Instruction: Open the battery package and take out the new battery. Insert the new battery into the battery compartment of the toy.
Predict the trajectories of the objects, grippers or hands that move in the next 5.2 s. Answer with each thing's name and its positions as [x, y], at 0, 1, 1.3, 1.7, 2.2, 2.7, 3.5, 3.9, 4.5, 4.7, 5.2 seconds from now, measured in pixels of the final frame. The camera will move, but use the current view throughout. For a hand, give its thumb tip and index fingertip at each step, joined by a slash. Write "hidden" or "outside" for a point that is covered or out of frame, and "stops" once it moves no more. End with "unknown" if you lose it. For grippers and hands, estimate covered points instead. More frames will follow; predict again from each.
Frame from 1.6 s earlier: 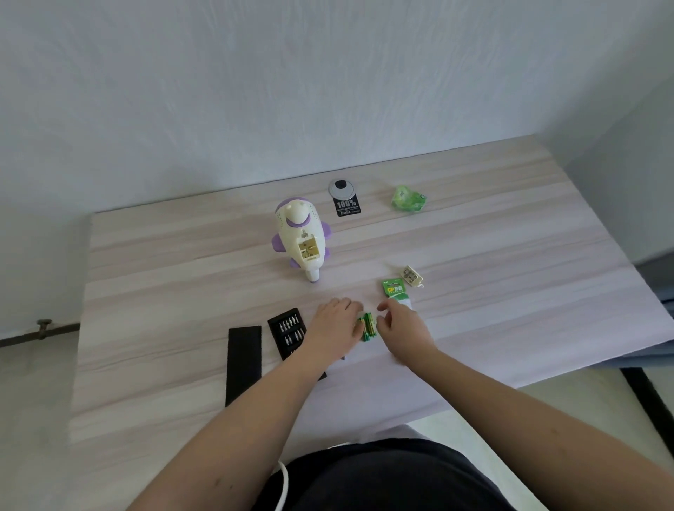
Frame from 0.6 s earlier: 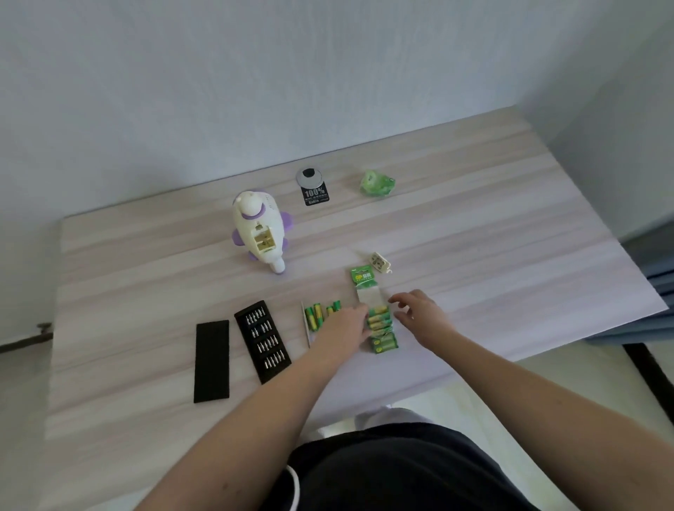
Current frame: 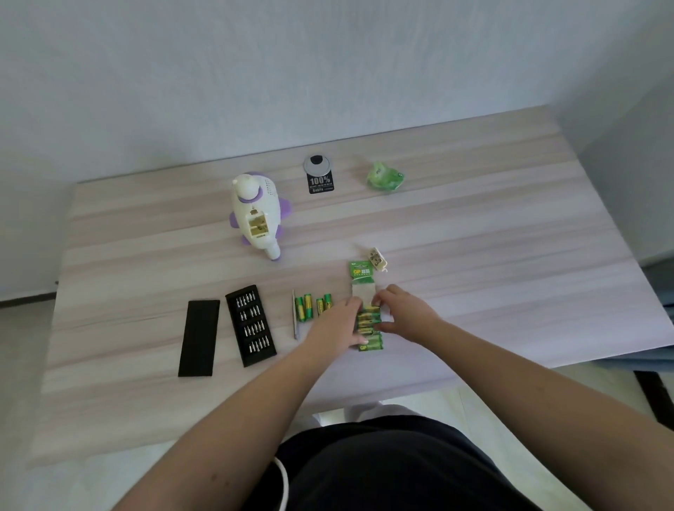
green and white battery package: [365, 303] [365, 297] [361, 288] [367, 284] [370, 280] [371, 281] [372, 286] [350, 301] stops
green and gold AA battery: [369, 311] [367, 309] [368, 302] [371, 296] [371, 293] [374, 286] [383, 285] [393, 273] [287, 237] [235, 234] [115, 249]
green and gold AA battery: [369, 317] [366, 315] [368, 307] [372, 302] [372, 299] [378, 294] [399, 287] [411, 283] [315, 247] [274, 246] [151, 243]
left hand: [366, 339]/[361, 308] [365, 336]/[359, 306] [357, 336]/[359, 298] [366, 311]/[366, 295] [369, 324]/[361, 289] [370, 322]/[361, 286] [370, 323]/[362, 290] [371, 277]/[361, 272] [283, 236]/[283, 231] [232, 236]/[229, 227] [112, 258]/[115, 238]
right hand: [376, 326]/[375, 303] [363, 329]/[374, 302] [372, 316]/[376, 295] [370, 313]/[380, 296] [369, 307]/[379, 292] [377, 303]/[381, 288] [389, 288]/[396, 287] [400, 280]/[402, 280] [300, 255]/[299, 244] [260, 251]/[257, 239] [135, 257]/[142, 224]

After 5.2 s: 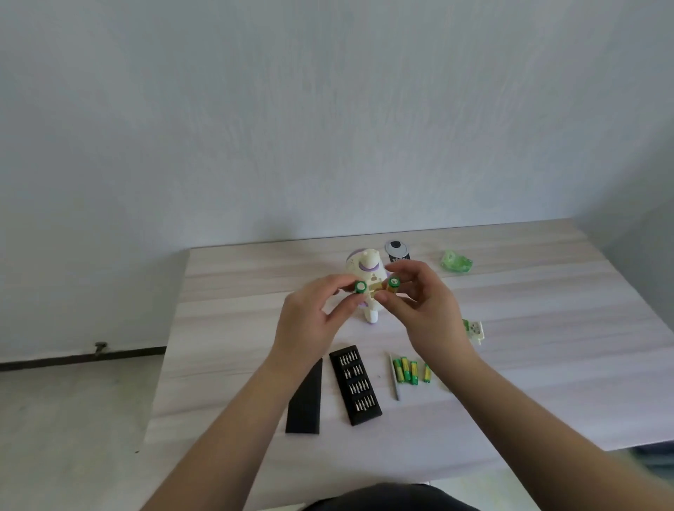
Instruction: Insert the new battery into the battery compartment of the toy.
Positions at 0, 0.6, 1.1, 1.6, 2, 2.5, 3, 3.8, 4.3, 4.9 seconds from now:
green and gold AA battery: [360, 287] [378, 261] [385, 257] [372, 257] [363, 262] [362, 278] [373, 282] stops
green and gold AA battery: [393, 283] [406, 268] [410, 255] [402, 259] [399, 267] [388, 276] [387, 281] [382, 282] [380, 284] [378, 286]
left hand: [361, 292]/[358, 279] [376, 265]/[374, 251] [379, 245]/[387, 244] [370, 263]/[374, 253] [365, 258]/[369, 263] [364, 278]/[359, 265] [373, 287]/[372, 275] [376, 289]/[372, 277] [371, 292]/[370, 282] [372, 300]/[372, 285]
right hand: [376, 293]/[385, 270] [390, 276]/[401, 262] [403, 255]/[414, 233] [398, 256]/[404, 250] [401, 260]/[393, 260] [390, 274]/[382, 272] [386, 286]/[388, 280] [387, 287]/[390, 279] [383, 288]/[381, 279] [399, 293]/[395, 286]

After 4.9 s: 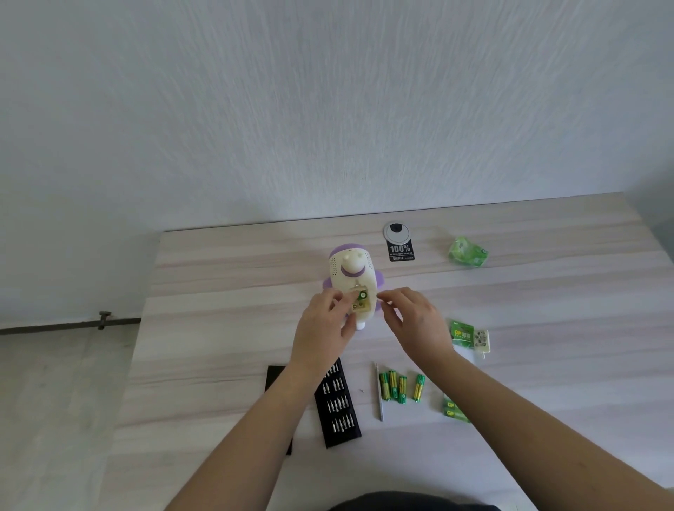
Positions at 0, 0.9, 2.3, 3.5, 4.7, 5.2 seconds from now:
green and white battery package: [461, 342] [461, 342] [457, 367] [459, 421] stops
green and gold AA battery: hidden [470, 383] [487, 374] [321, 369] [374, 320] [373, 323]
green and gold AA battery: hidden [471, 395] [485, 378] [329, 373] [410, 314] [414, 316]
left hand: [353, 315]/[354, 294] [436, 391]/[440, 370] [456, 399]/[446, 376] [330, 368]/[326, 348] [379, 311]/[370, 290] [363, 302]/[368, 289]
right hand: [386, 306]/[382, 297] [507, 391]/[497, 382] [487, 381]/[493, 385] [333, 364]/[319, 345] [394, 328]/[406, 275] [435, 306]/[396, 293]

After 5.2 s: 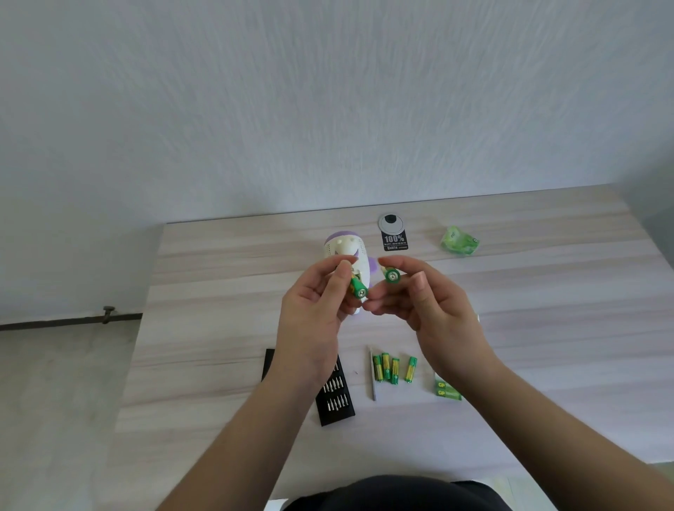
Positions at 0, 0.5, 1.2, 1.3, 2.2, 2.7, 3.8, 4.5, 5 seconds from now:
green and gold AA battery: [357, 286] [348, 287] [342, 287] [349, 289] [344, 295] hidden [345, 281] [350, 282] [370, 279]
green and gold AA battery: [392, 275] [382, 278] [383, 292] [383, 292] [383, 290] [376, 286] [360, 279] [360, 281] [375, 274]
left hand: [349, 269]/[355, 260] [346, 266]/[353, 257] [352, 297]/[347, 273] [356, 300]/[352, 281] [349, 295]/[344, 267] [350, 298]/[351, 286] [350, 291]/[348, 280] [354, 292]/[351, 270] [353, 296]/[348, 272]
right hand: [415, 272]/[380, 263] [402, 276]/[375, 270] [384, 291]/[376, 282] [386, 289]/[377, 280] [382, 304]/[377, 282] [376, 291]/[370, 283] [362, 288]/[359, 278] [364, 290]/[360, 279] [366, 286]/[366, 272]

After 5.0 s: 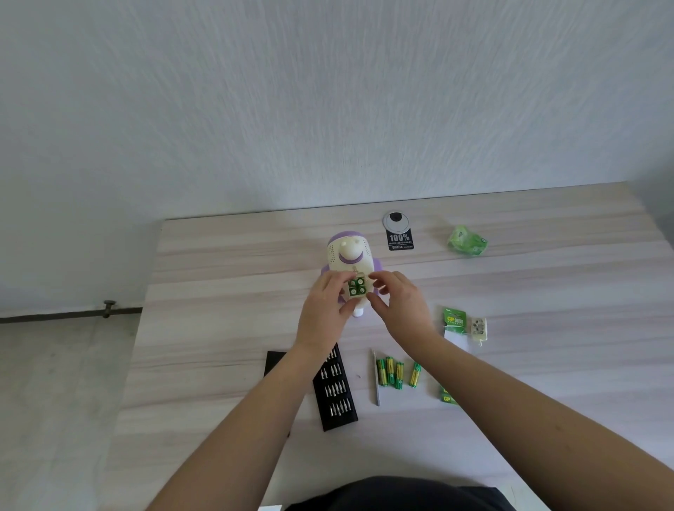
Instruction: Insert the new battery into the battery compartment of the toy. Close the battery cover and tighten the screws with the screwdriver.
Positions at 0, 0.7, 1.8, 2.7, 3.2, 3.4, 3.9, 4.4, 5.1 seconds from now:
white and purple toy: [351, 267] [354, 274] [365, 277] [364, 275] [361, 276] [356, 270] [356, 270] [356, 270] [368, 277]
white battery cover: [478, 328] [478, 328] [478, 328] [454, 289] [407, 279] [391, 276] [385, 275] [392, 264] [379, 267]
left hand: [357, 300]/[352, 275] [351, 299]/[338, 229] [364, 296]/[344, 249] [366, 296]/[339, 252] [352, 258]/[334, 237] [364, 277]/[367, 277] [367, 277]/[370, 266] [387, 270]/[384, 252] [372, 271]/[371, 255]
right hand: [370, 290]/[371, 275] [376, 281]/[374, 269] [478, 309]/[479, 302] [459, 280]/[455, 277] [415, 272]/[410, 270] [402, 273]/[398, 269] [398, 280]/[396, 269] [394, 279]/[398, 257] [377, 296]/[388, 262]

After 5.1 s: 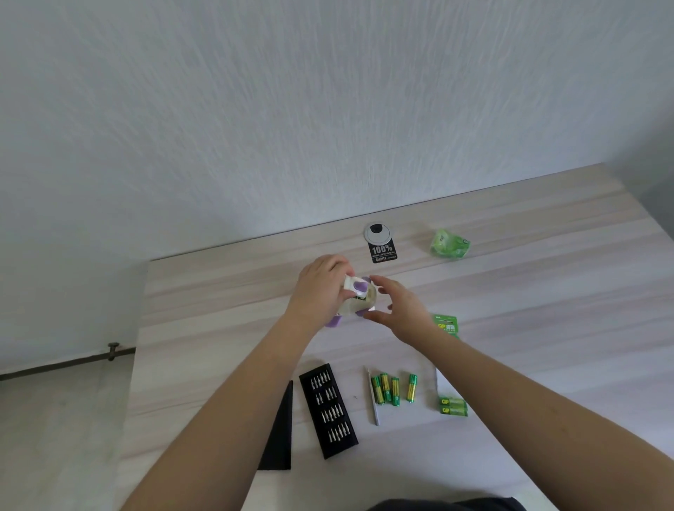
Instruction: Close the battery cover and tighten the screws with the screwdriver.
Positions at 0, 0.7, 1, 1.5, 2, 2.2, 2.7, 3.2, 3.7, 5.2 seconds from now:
left hand: [352, 291]/[350, 274] [357, 293]/[353, 278] [356, 295]/[354, 279] [362, 293]/[359, 275] [360, 294]/[357, 278] [359, 295]/[356, 280] [350, 305]/[355, 276] [352, 306]/[340, 271] [343, 312]/[337, 273] [352, 289]/[341, 265]
right hand: [360, 315]/[368, 278] [359, 312]/[364, 280] [358, 313]/[363, 280] [360, 314]/[364, 281] [368, 282]/[365, 283] [363, 281]/[365, 283] [362, 286]/[365, 283] [360, 285]/[363, 276] [357, 281]/[363, 276] [370, 288]/[363, 281]

